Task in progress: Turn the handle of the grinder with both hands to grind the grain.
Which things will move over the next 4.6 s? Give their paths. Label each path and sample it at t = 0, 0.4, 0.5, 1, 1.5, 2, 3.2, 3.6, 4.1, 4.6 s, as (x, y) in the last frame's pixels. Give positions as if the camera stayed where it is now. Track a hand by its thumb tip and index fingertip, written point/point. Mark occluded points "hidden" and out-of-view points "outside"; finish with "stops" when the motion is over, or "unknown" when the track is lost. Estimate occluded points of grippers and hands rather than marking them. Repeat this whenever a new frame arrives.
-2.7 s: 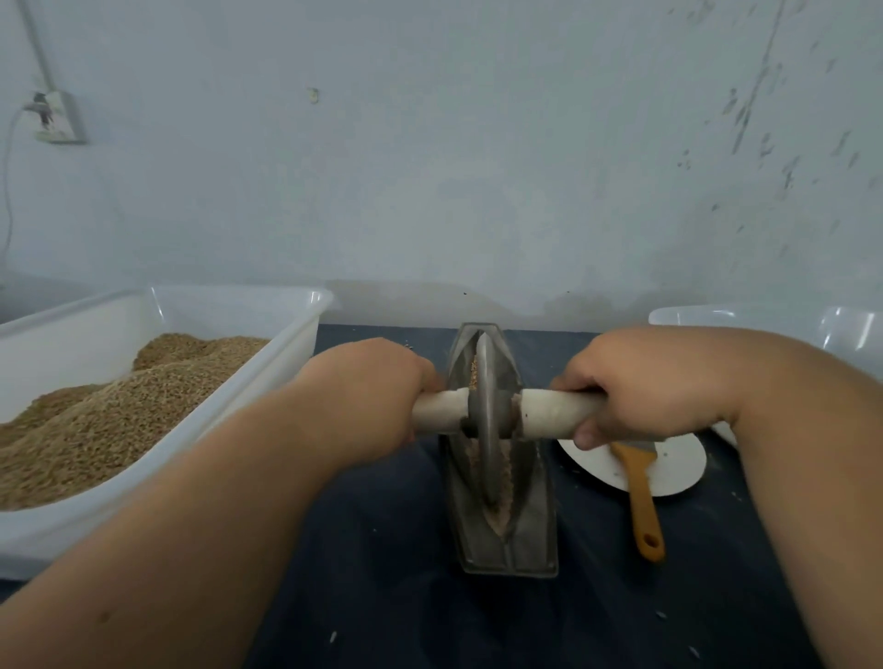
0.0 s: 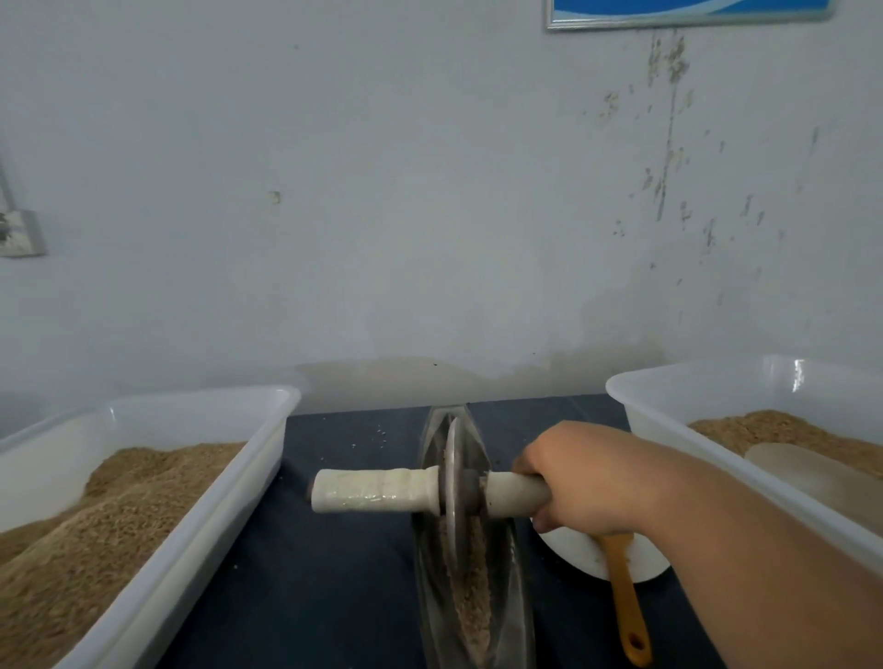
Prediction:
metal grinding wheel with white handles: (455, 492) (454, 491) (454, 491) (452, 491) (443, 467) (454, 518) (460, 480) (454, 489) (462, 488) (450, 505)
right hand: (528, 517)/(507, 490) (527, 517)/(503, 485) (525, 517)/(500, 484) (532, 514)/(516, 492) (520, 469)/(479, 418) (540, 546)/(526, 508) (529, 502)/(493, 461) (527, 504)/(514, 487) (526, 509)/(517, 492) (523, 525)/(513, 503)

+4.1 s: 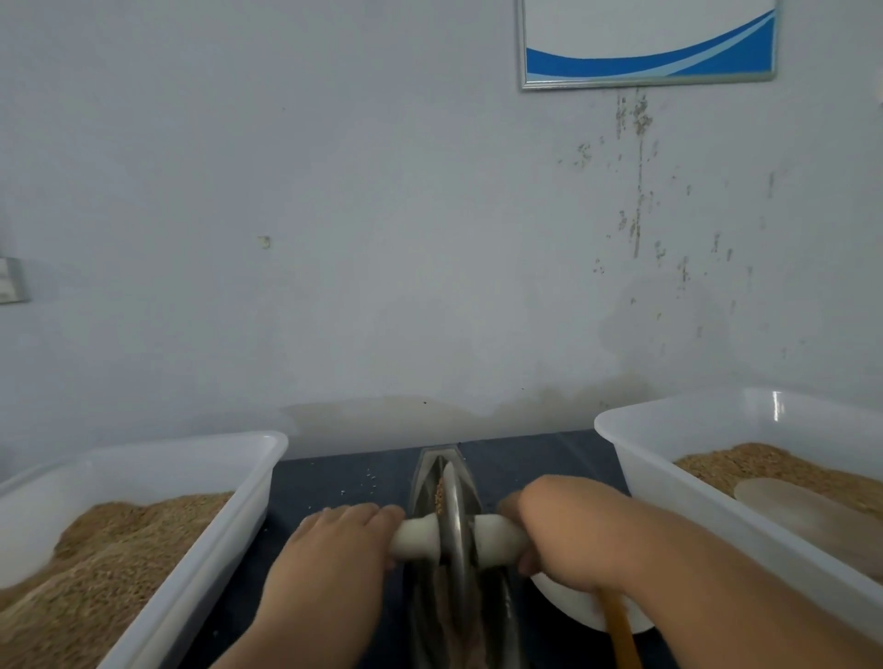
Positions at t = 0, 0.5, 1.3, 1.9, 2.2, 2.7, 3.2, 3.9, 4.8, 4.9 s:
metal grinding wheel with white handles: (455, 538) (444, 557) (451, 532) (442, 515) (446, 531) (453, 533) (450, 577) (452, 525) (452, 516) (450, 537)
left hand: (402, 535)/(419, 488) (391, 574)/(405, 528) (396, 542)/(411, 489) (381, 526)/(398, 465) (392, 537)/(412, 487) (388, 539)/(411, 482) (379, 598)/(399, 560) (383, 538)/(410, 478) (389, 528)/(410, 477) (385, 550)/(407, 521)
right hand: (521, 558)/(512, 540) (519, 577)/(508, 553) (525, 541)/(505, 527) (516, 519)/(479, 486) (515, 547)/(499, 528) (519, 546)/(497, 528) (528, 599)/(522, 573) (514, 543)/(492, 522) (516, 526)/(485, 504) (517, 557)/(493, 534)

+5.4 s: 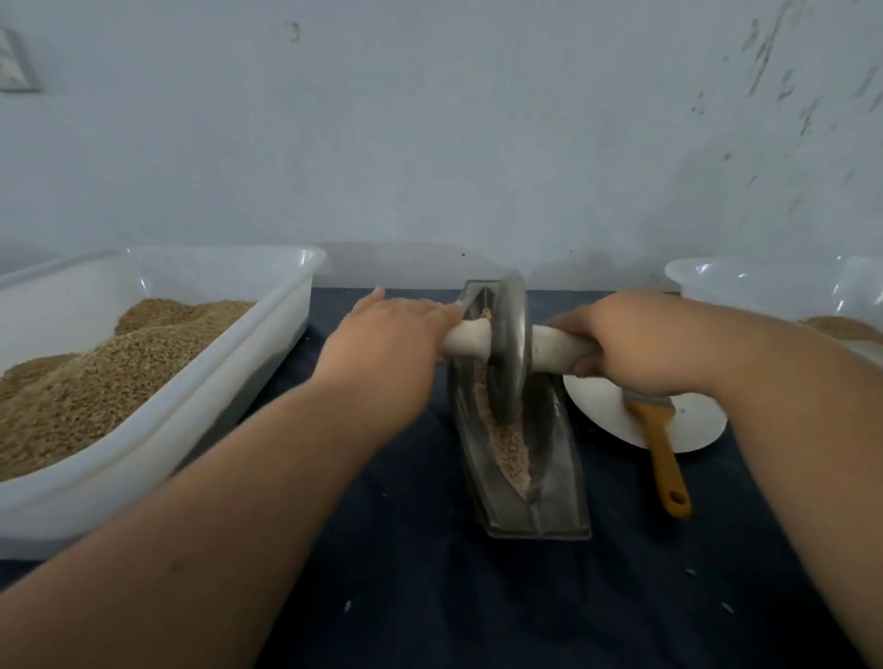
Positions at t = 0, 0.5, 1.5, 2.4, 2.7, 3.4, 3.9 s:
metal grinding wheel with white handles: (510, 345) (509, 368) (526, 385) (505, 379) (497, 362) (520, 389) (488, 338)
left hand: (430, 341)/(464, 292) (428, 371)/(454, 340) (431, 380)/(459, 355) (424, 383)/(443, 366) (427, 366)/(455, 349) (434, 395)/(463, 354) (430, 347)/(453, 301)
right hand: (574, 363)/(542, 337) (586, 406)/(554, 368) (594, 429)/(598, 398) (578, 408)/(577, 391) (568, 378)/(561, 371) (602, 432)/(585, 397) (565, 343)/(513, 310)

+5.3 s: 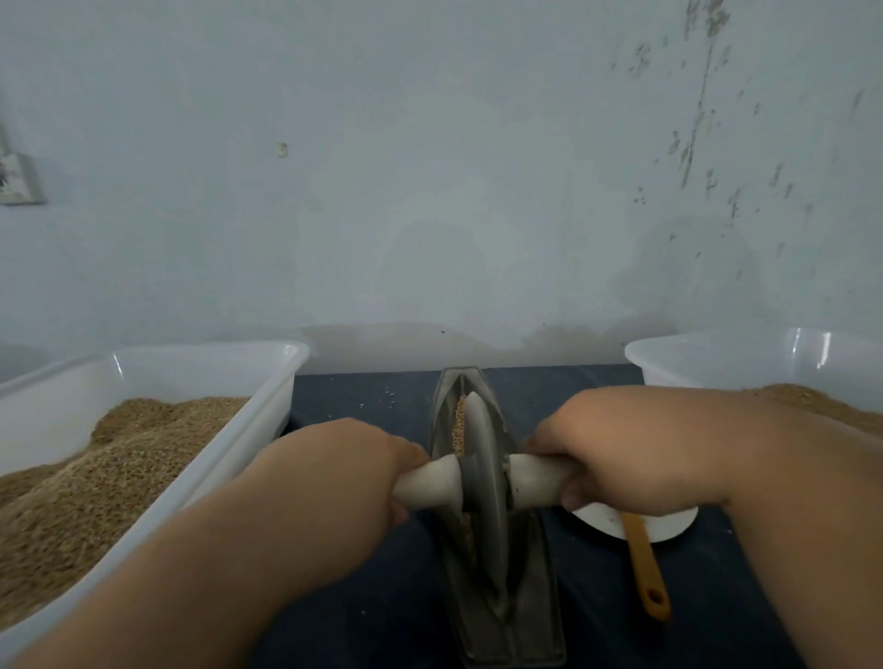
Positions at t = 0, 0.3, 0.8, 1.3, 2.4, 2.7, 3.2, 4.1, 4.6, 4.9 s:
metal grinding wheel with white handles: (484, 483) (466, 428) (488, 488) (471, 426) (476, 467) (478, 473) (471, 439) (471, 433) (478, 462) (466, 429)
left hand: (402, 494)/(431, 459) (407, 436)/(430, 389) (405, 493)/(440, 453) (405, 434)/(430, 382) (401, 479)/(428, 450) (402, 483)/(446, 435) (404, 447)/(439, 408) (404, 441)/(434, 395) (408, 467)/(442, 415) (406, 438)/(428, 380)
right hand: (555, 503)/(552, 493) (540, 433)/(489, 397) (563, 514)/(549, 491) (539, 435)/(488, 393) (542, 482)/(525, 470) (541, 488)/(520, 471) (534, 452)/(500, 435) (535, 442)/(490, 416) (533, 467)/(508, 452) (534, 430)/(480, 390)

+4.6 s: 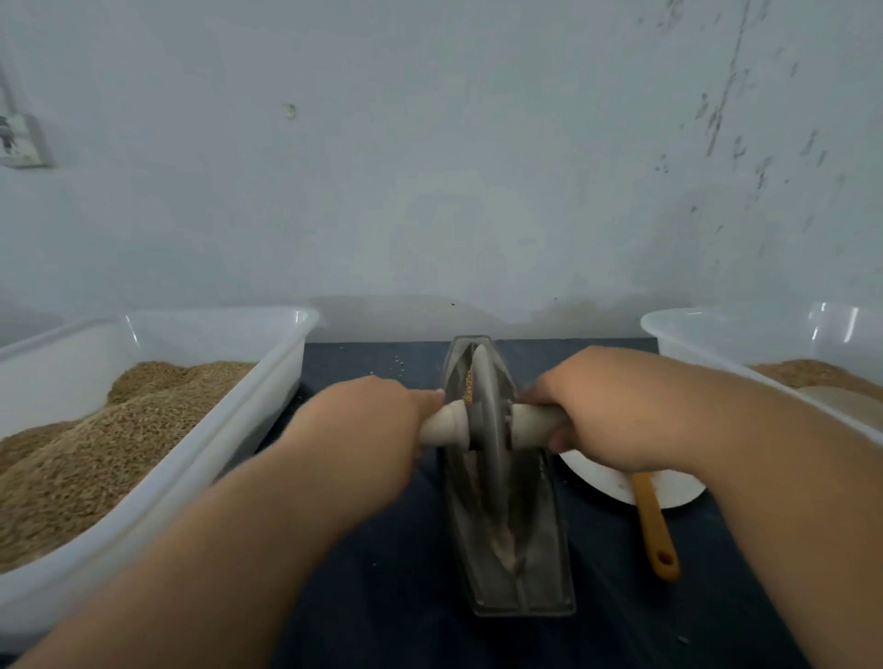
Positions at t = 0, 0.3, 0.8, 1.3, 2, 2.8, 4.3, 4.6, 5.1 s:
metal grinding wheel with white handles: (488, 425) (477, 394) (513, 446) (479, 410) (478, 394) (489, 405) (486, 404) (487, 391) (476, 383)
left hand: (418, 428)/(453, 379) (416, 401)/(439, 345) (427, 438)/(482, 375) (433, 417)/(448, 378) (420, 403)/(445, 352) (408, 407)/(415, 381) (403, 415)/(416, 381) (402, 404)/(376, 347) (396, 405)/(389, 360)
right hand: (544, 431)/(519, 417) (545, 397)/(492, 356) (557, 458)/(557, 451) (537, 418)/(507, 398) (536, 399)/(497, 372) (563, 424)/(560, 411) (559, 432)/(541, 398) (550, 415)/(537, 363) (572, 408)/(587, 383)

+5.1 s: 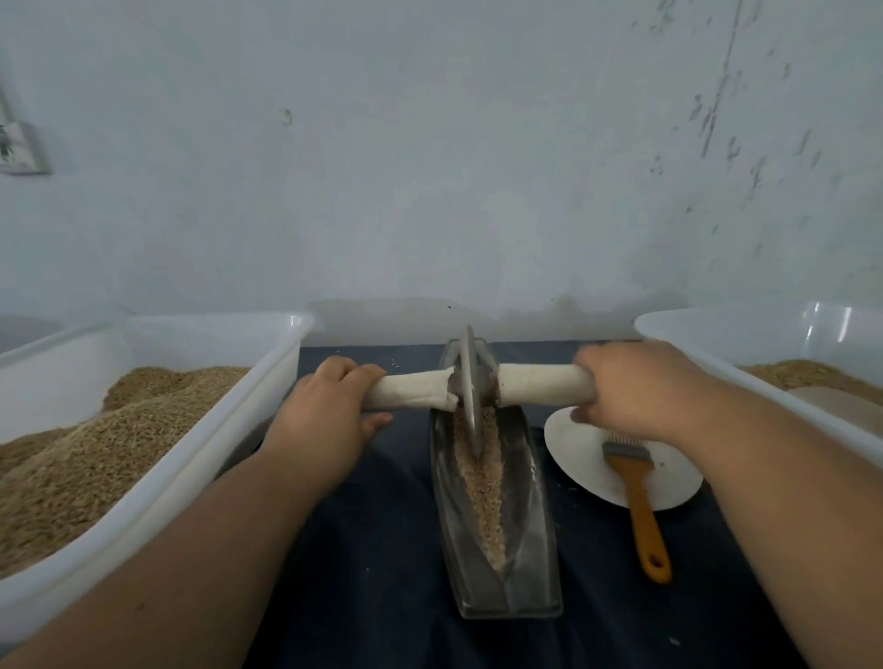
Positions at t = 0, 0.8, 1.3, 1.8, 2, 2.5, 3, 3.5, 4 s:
metal grinding wheel with white handles: (470, 386) (471, 373) (469, 442) (488, 380) (478, 393) (472, 405) (480, 422) (484, 386) (473, 421)
left hand: (390, 409)/(383, 364) (389, 403)/(386, 337) (376, 499)/(374, 442) (393, 397)/(401, 344) (397, 403)/(398, 369) (381, 418)/(386, 378) (394, 424)/(394, 395) (403, 390)/(410, 348) (387, 437)/(398, 411)
right hand: (566, 411)/(581, 386) (561, 384)/(546, 347) (574, 457)/(572, 437) (547, 395)/(529, 355) (548, 410)/(523, 373) (550, 418)/(522, 379) (558, 454)/(559, 424) (552, 404)/(546, 347) (566, 435)/(574, 418)

